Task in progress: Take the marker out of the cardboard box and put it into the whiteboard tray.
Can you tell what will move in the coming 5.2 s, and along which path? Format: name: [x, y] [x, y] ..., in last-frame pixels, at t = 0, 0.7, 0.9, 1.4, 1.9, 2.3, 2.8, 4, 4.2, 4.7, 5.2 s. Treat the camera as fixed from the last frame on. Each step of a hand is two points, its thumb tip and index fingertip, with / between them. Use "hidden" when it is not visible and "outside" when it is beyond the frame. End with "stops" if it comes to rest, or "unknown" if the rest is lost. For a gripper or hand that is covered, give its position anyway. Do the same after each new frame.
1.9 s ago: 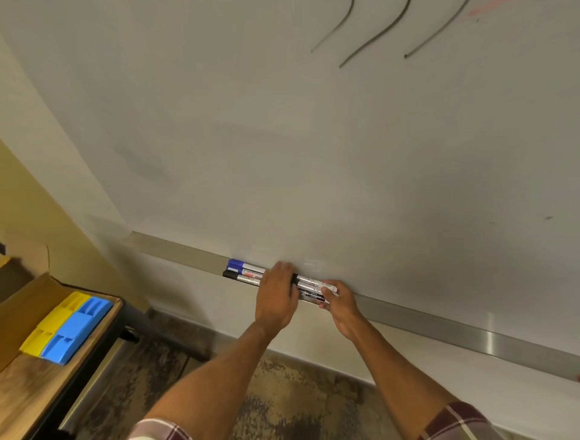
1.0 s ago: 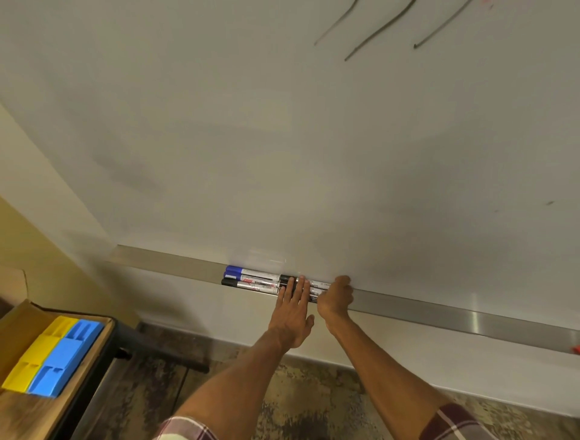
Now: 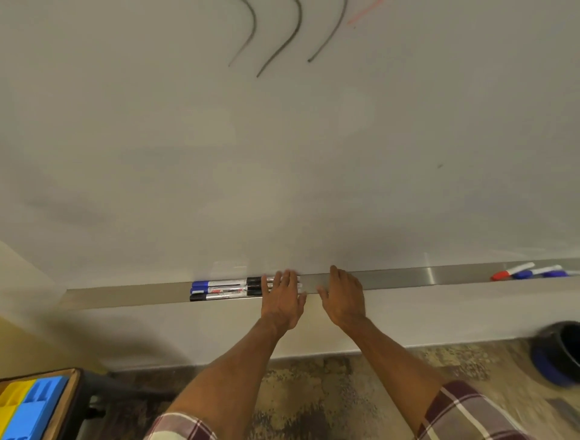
pair of blue-capped markers: [544, 272] [544, 272] [544, 272] [544, 272] [544, 272] [544, 272] [540, 276] [498, 280] [496, 282] [482, 287] [484, 294]
red-capped marker: [513, 270] [513, 270] [513, 270] [513, 270] [513, 270] [513, 270] [513, 270] [513, 270] [509, 273] [500, 279] [481, 280]
left hand: [304, 289]/[293, 268] [474, 306]/[451, 277] [534, 314]/[508, 283] [578, 300]/[557, 274] [566, 284]/[546, 264] [566, 284]/[548, 265] [569, 271]/[560, 273] [532, 274]/[510, 270] [528, 274]/[512, 273] [510, 278]/[500, 278] [517, 285]/[502, 283]
right hand: [319, 284]/[333, 267] [484, 312]/[501, 298] [556, 326]/[575, 317] outside outside outside/[578, 270] [573, 277]/[568, 272] [544, 272]/[540, 272] [540, 277]/[534, 278] [537, 275]/[528, 273] [525, 284]/[514, 281]

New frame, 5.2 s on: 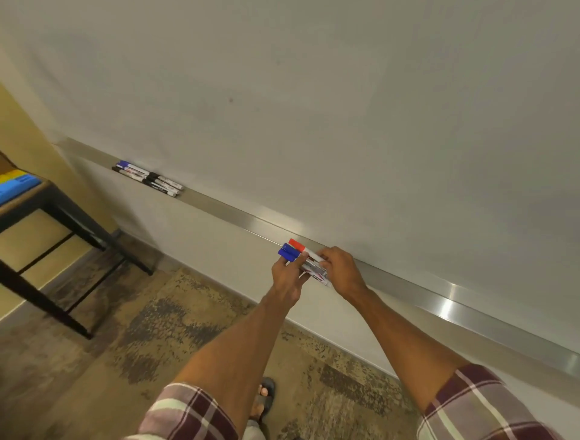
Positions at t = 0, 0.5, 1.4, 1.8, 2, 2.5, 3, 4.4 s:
pair of blue-capped markers: [304, 265] [240, 262] [132, 243] [153, 216] [169, 208] [190, 202] [199, 203] [201, 208]
red-capped marker: [310, 253] [236, 251] [118, 229] [147, 202] [164, 197] [191, 191] [199, 194] [206, 202]
left hand: [306, 255]/[303, 253] [240, 250]/[236, 251] [115, 230]/[116, 232] [142, 201]/[142, 204] [159, 194]/[157, 197] [166, 182]/[170, 175] [180, 197]/[188, 182] [181, 199]/[187, 184]
right hand: [318, 260]/[317, 257] [249, 246]/[249, 240] [143, 226]/[143, 228] [159, 205]/[160, 202] [176, 199]/[176, 198] [200, 195]/[202, 195] [209, 197]/[213, 198] [208, 211]/[209, 206]

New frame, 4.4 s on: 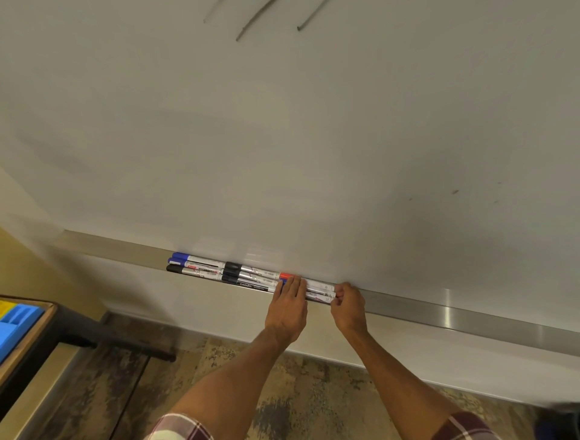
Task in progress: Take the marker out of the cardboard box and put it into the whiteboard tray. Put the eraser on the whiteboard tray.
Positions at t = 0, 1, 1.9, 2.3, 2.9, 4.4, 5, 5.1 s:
pair of blue-capped markers: [310, 294] [299, 289] stops
blue eraser: [15, 328] [15, 328] [15, 328] [15, 328] [15, 328] [46, 268] [96, 250] [106, 249]
left hand: [306, 297]/[302, 273] [230, 299]/[207, 276] outside outside [13, 353]/outside [25, 289]/[6, 262] [78, 260]/[85, 238] [89, 258]/[96, 235]
right hand: [336, 301]/[334, 294] [236, 305]/[248, 276] outside/[8, 323] outside [23, 336]/outside [65, 260]/[49, 245] [114, 260]/[109, 232] [123, 261]/[119, 231]

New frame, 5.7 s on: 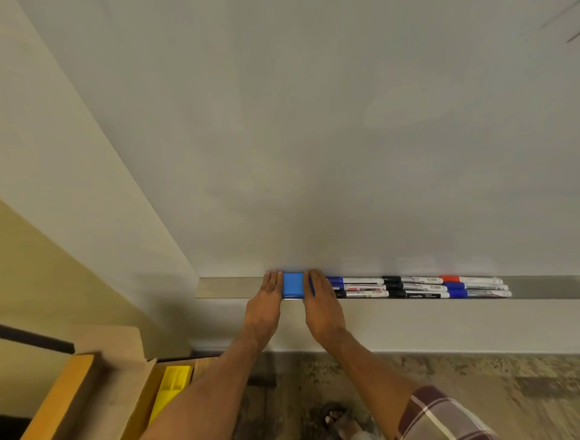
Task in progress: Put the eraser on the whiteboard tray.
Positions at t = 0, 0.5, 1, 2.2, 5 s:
yellow eraser: [170, 391] [170, 391] [170, 391] [170, 391] [466, 304]
left hand: [277, 294]/[277, 263] [290, 298]/[281, 270] [284, 295]/[267, 269] [199, 411]/[147, 423] [442, 335]/[442, 287]
right hand: [310, 302]/[310, 267] [314, 306]/[315, 275] [297, 315]/[296, 281] [205, 376]/[171, 365] [495, 327]/[477, 284]

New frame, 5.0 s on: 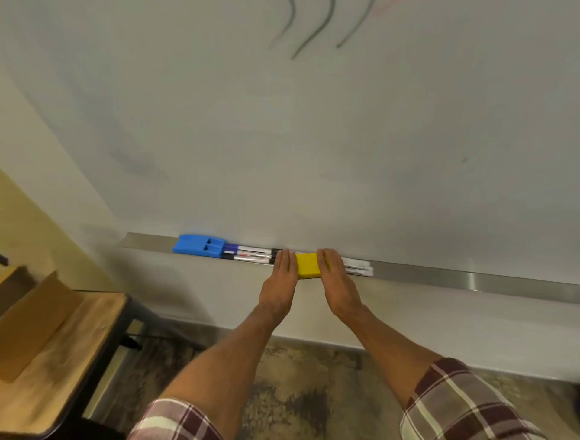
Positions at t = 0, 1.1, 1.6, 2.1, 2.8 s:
yellow eraser: [308, 265] [422, 268] [416, 268] [414, 267] [411, 268]
left hand: [285, 286]/[288, 248] [394, 281]/[403, 249] [404, 284]/[405, 255] [402, 287]/[400, 256] [381, 275]/[366, 253]
right hand: [330, 287]/[321, 251] [436, 290]/[436, 251] [431, 318]/[421, 281] [426, 289]/[426, 257] [397, 286]/[411, 268]

